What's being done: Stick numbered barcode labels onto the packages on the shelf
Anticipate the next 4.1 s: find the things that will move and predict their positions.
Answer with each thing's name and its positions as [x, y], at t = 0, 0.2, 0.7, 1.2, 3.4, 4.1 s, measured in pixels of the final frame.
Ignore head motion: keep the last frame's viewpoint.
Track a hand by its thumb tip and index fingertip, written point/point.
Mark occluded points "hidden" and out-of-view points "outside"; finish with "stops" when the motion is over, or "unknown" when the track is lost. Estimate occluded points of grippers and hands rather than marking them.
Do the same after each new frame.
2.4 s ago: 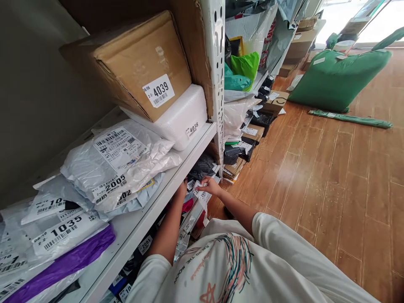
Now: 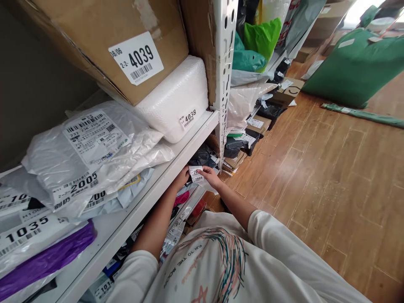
strip of white barcode labels: [199, 178] [198, 179] [199, 189] [197, 188] [196, 186] [212, 193]
single numbered barcode sticker: [196, 171] [196, 171] [195, 181] [192, 180] [192, 178] [191, 176]
right hand: [198, 171]/[198, 172] [198, 171]/[198, 172] [198, 183]/[196, 181] [192, 174]/[195, 180] [196, 182]/[200, 185] [212, 191]/[214, 192]

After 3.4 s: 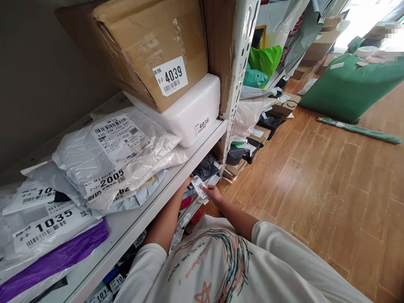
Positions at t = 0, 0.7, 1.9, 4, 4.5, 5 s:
strip of white barcode labels: [201, 190] [216, 198] hidden [215, 199] [230, 191] [222, 181]
single numbered barcode sticker: [197, 183] [196, 180] [201, 177] [199, 174] hidden hidden
right hand: [201, 186]/[204, 190] [217, 196]/[218, 197] [200, 177]/[203, 175] [217, 186]/[217, 190] [232, 184]/[228, 181] [226, 180]/[221, 182]

